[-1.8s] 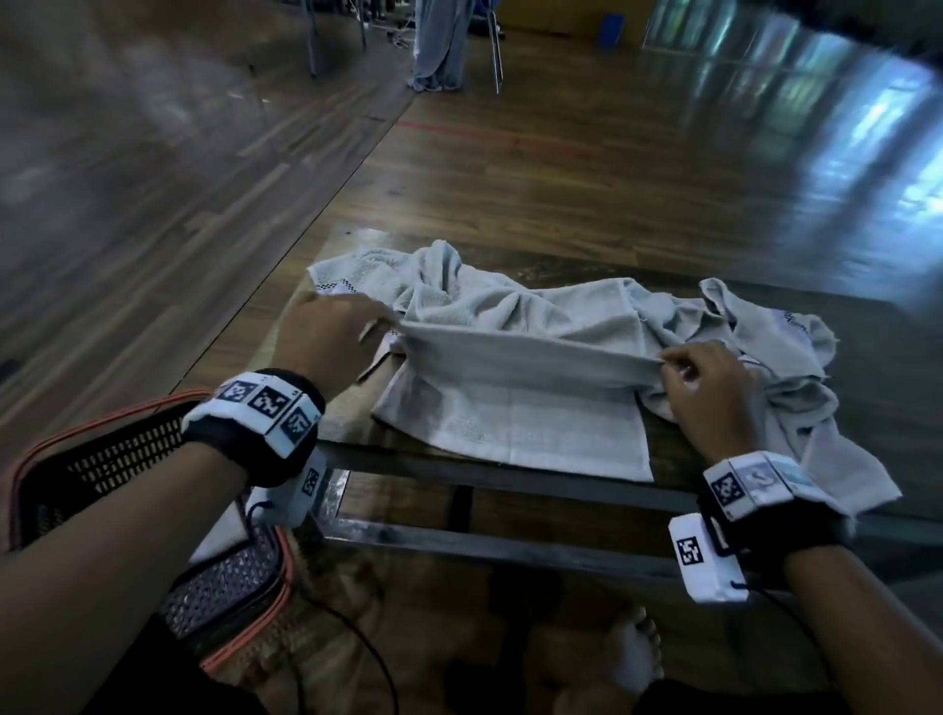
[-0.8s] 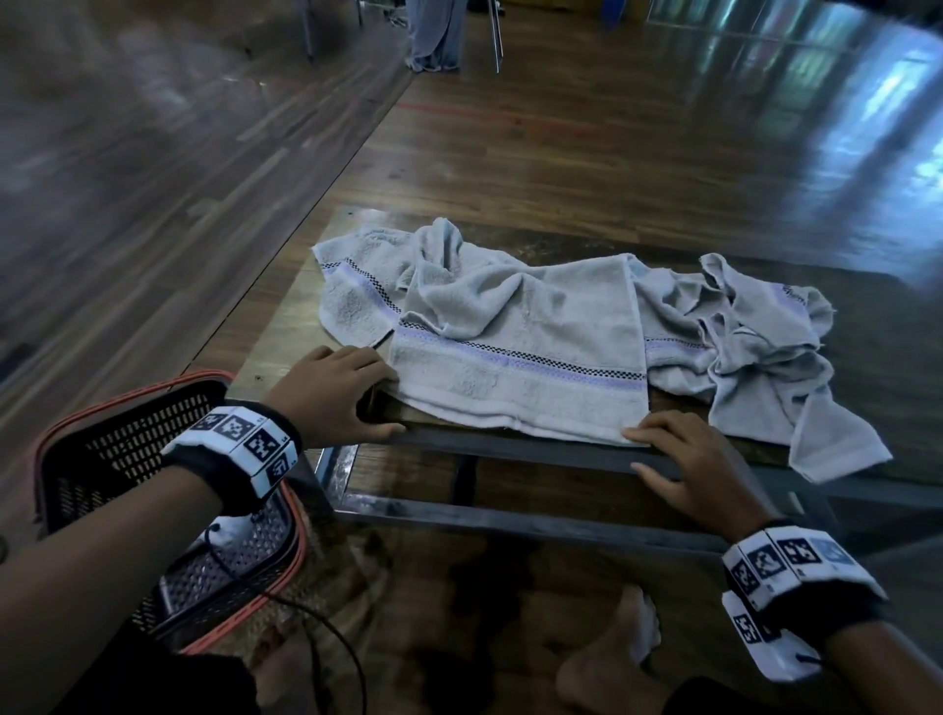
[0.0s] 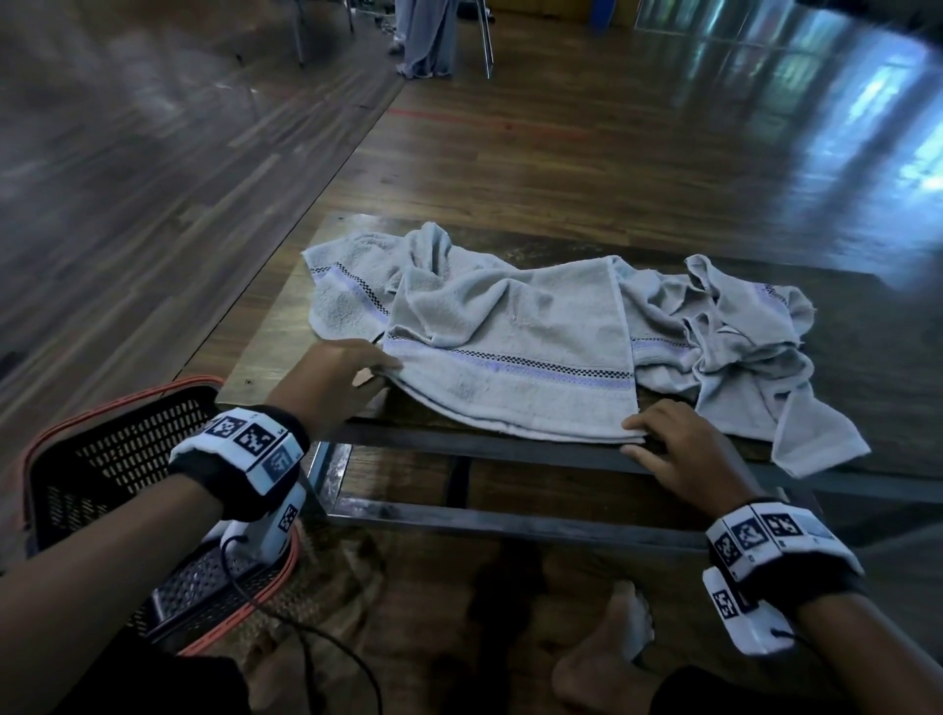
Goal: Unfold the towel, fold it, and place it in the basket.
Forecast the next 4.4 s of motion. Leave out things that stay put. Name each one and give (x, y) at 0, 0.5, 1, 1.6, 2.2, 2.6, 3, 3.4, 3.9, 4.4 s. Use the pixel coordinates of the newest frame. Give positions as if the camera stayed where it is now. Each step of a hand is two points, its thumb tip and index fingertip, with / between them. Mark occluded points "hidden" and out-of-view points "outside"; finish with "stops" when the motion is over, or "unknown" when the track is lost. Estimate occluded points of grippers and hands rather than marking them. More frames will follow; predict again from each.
white towel with checkered and lilac stripe: (513, 351) (526, 340) (590, 288) (495, 382) (501, 377) (498, 379) (489, 378) (500, 381) (500, 384) (505, 389)
left hand: (384, 383)/(398, 369) (377, 347)/(379, 339) outside (344, 283)/(350, 273) (366, 376)/(376, 371) (361, 362)/(364, 361) (347, 384)/(348, 383) (364, 405)/(373, 400) (362, 429)/(370, 407) (355, 383)/(356, 369)
right hand: (629, 454)/(630, 431) (691, 408)/(682, 393) outside (687, 326)/(687, 312) (618, 407)/(614, 401) (641, 390)/(641, 386) (623, 441)/(621, 429) (641, 445)/(636, 433) (634, 472)/(631, 435) (659, 423)/(658, 408)

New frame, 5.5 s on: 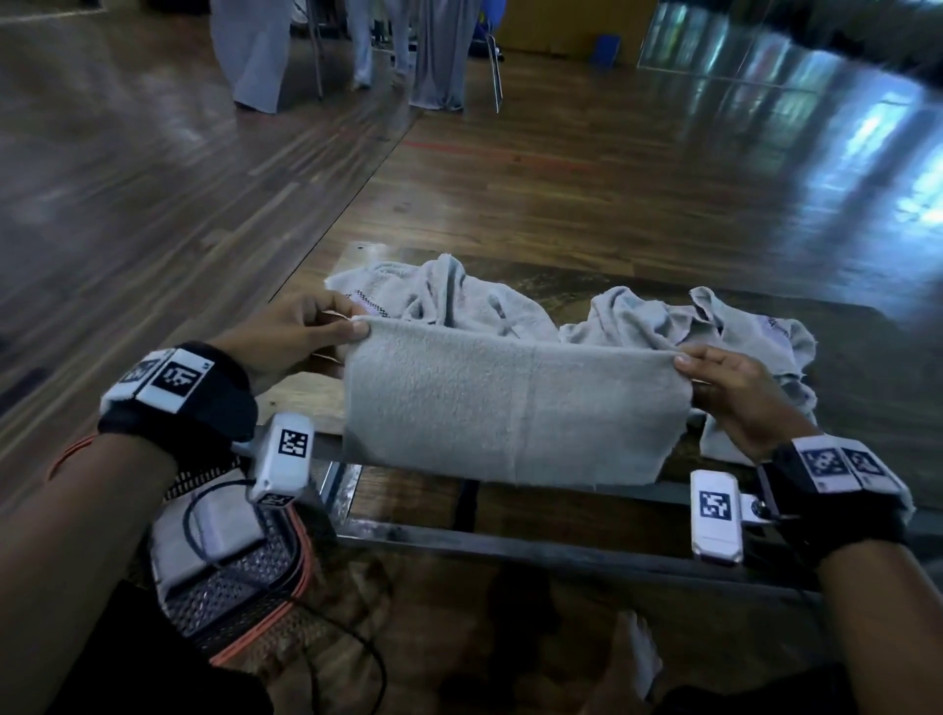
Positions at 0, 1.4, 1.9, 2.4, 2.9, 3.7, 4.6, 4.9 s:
white towel with checkered and lilac stripe: (516, 405) (472, 406) (454, 396) (490, 402) (562, 428) (510, 420) (515, 446) (516, 445)
left hand: (366, 330)/(368, 324) (414, 367)/(396, 328) (573, 507)/(557, 463) (591, 488)/(583, 474) (562, 433)/(556, 427) (444, 399)/(435, 400) (461, 380)/(461, 379) (461, 381)/(459, 381)
right hand: (675, 359)/(665, 363) (530, 415)/(544, 395) (581, 401)/(584, 390) (615, 390)/(617, 396) (690, 405)/(685, 380) (529, 358)/(520, 342) (560, 409)/(560, 385) (563, 388)/(564, 381)

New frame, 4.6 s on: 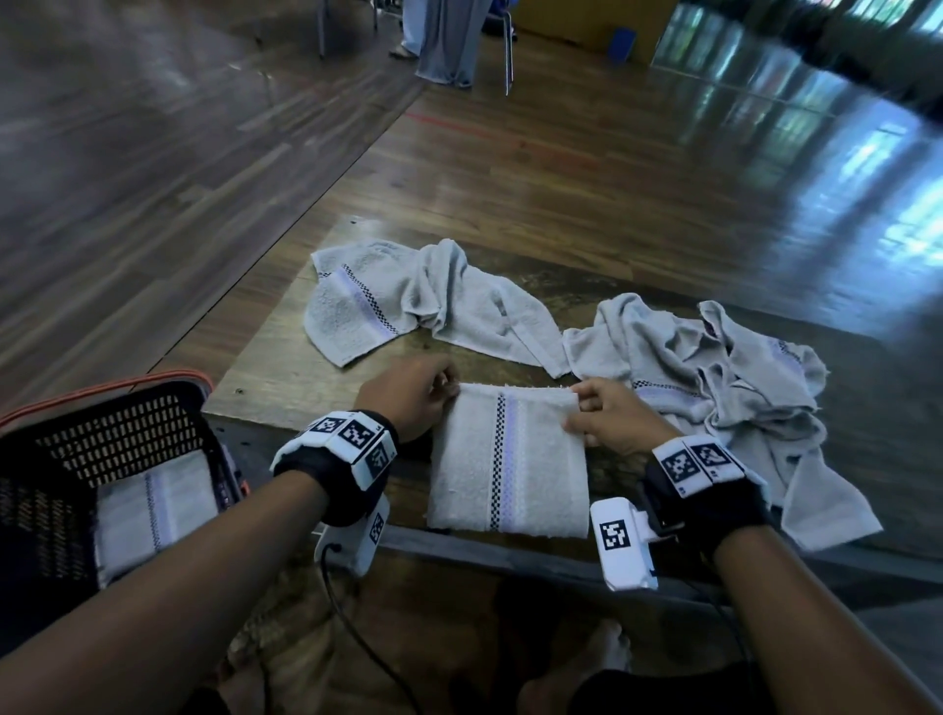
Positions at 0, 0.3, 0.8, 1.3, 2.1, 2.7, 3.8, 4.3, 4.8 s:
white towel with checkered and lilac stripe: (508, 458) (510, 458) (511, 455) (511, 455) (507, 443) (506, 442) outside (114, 586) (155, 503)
left hand: (456, 382)/(455, 381) (456, 383)/(453, 383) (451, 379)/(451, 379) (451, 376)/(449, 378) (494, 422)/(491, 388) (451, 395)/(423, 417) outside outside/(15, 596) (97, 522)/(99, 513)
right hand: (560, 422)/(561, 395) (565, 399)/(566, 392) (552, 401)/(566, 395) (555, 398)/(561, 389) (541, 399)/(542, 388) (555, 419)/(575, 450) (414, 679)/(404, 650) (180, 546)/(179, 533) (191, 481)/(192, 472)

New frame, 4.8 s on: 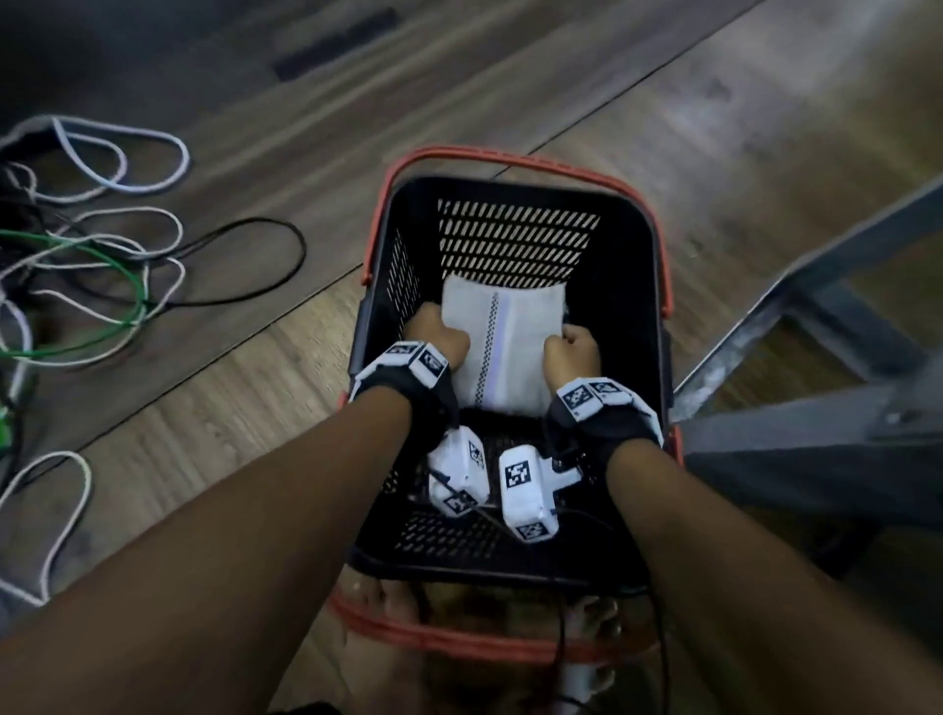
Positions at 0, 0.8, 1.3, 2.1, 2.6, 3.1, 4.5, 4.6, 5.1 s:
white towel with checkered and lilac stripe: (501, 343) (500, 336) (508, 368) stops
left hand: (450, 336)/(448, 320) (480, 323)/(472, 287) (477, 332)/(461, 326) unknown
right hand: (554, 345)/(550, 328) (515, 344)/(540, 305) (526, 356)/(540, 359) unknown

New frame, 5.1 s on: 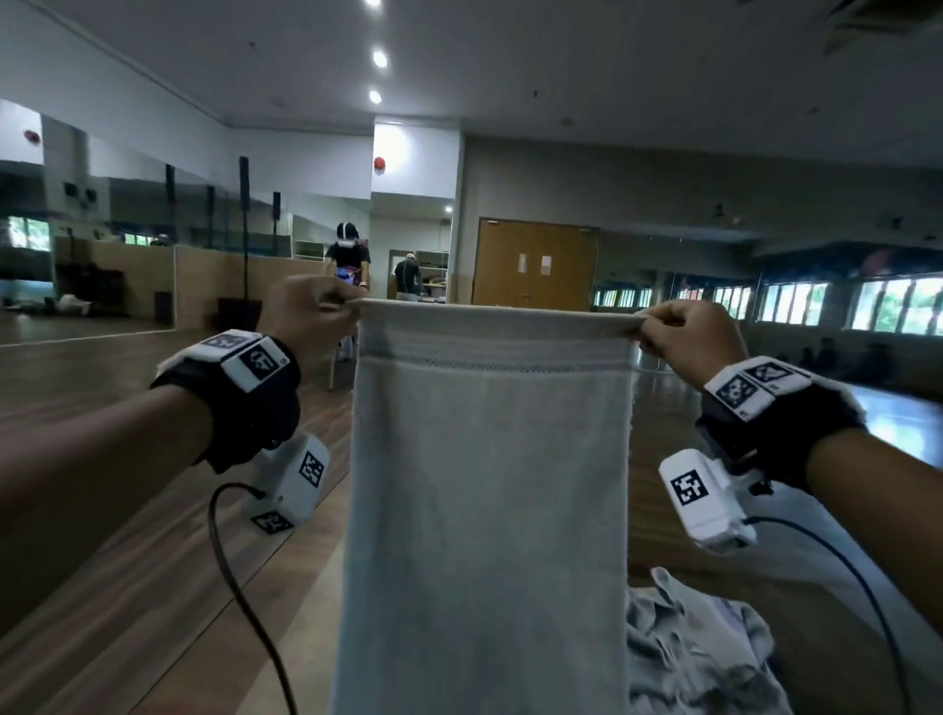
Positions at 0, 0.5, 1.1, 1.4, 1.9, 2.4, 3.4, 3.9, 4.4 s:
white towel with checkered and lilac stripe: (489, 523) (456, 688) (444, 685) (437, 684) stops
left hand: (364, 305)/(359, 298) (353, 587)/(359, 581) (329, 700)/(350, 694) (331, 676)/(341, 671) (329, 712)/(343, 701) outside outside outside outside
right hand: (641, 323)/(634, 318) (599, 593)/(587, 593) outside (588, 713)/(574, 697) outside outside outside outside outside

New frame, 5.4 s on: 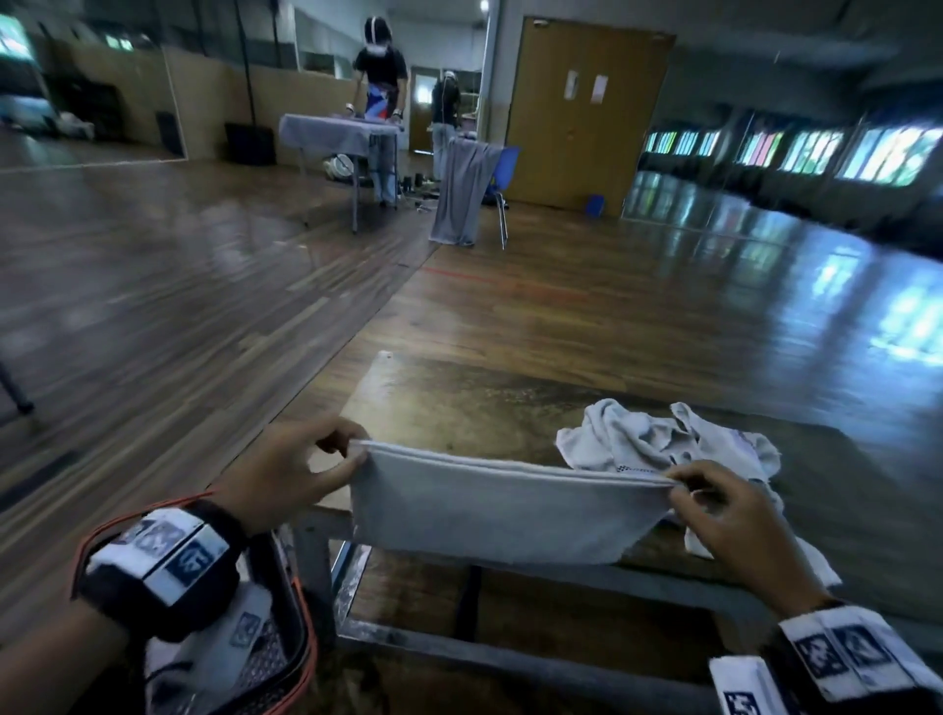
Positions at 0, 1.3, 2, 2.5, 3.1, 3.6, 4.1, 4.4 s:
white towel with checkered and lilac stripe: (504, 506) (483, 485) (484, 474) (483, 477) (482, 477) (478, 483) (496, 478) (488, 511)
left hand: (365, 458)/(368, 448) (387, 464)/(394, 461) (380, 464)/(386, 459) (373, 485)/(383, 478) (381, 485)/(385, 486) (360, 537)/(376, 511) (377, 447)/(379, 442) (375, 446)/(380, 440)
right hand: (667, 496)/(660, 484) (583, 508)/(573, 505) (600, 499)/(594, 487) (597, 529)/(588, 517) (602, 537)/(587, 525) (586, 570)/(578, 529) (626, 490)/(621, 480) (614, 476)/(602, 474)

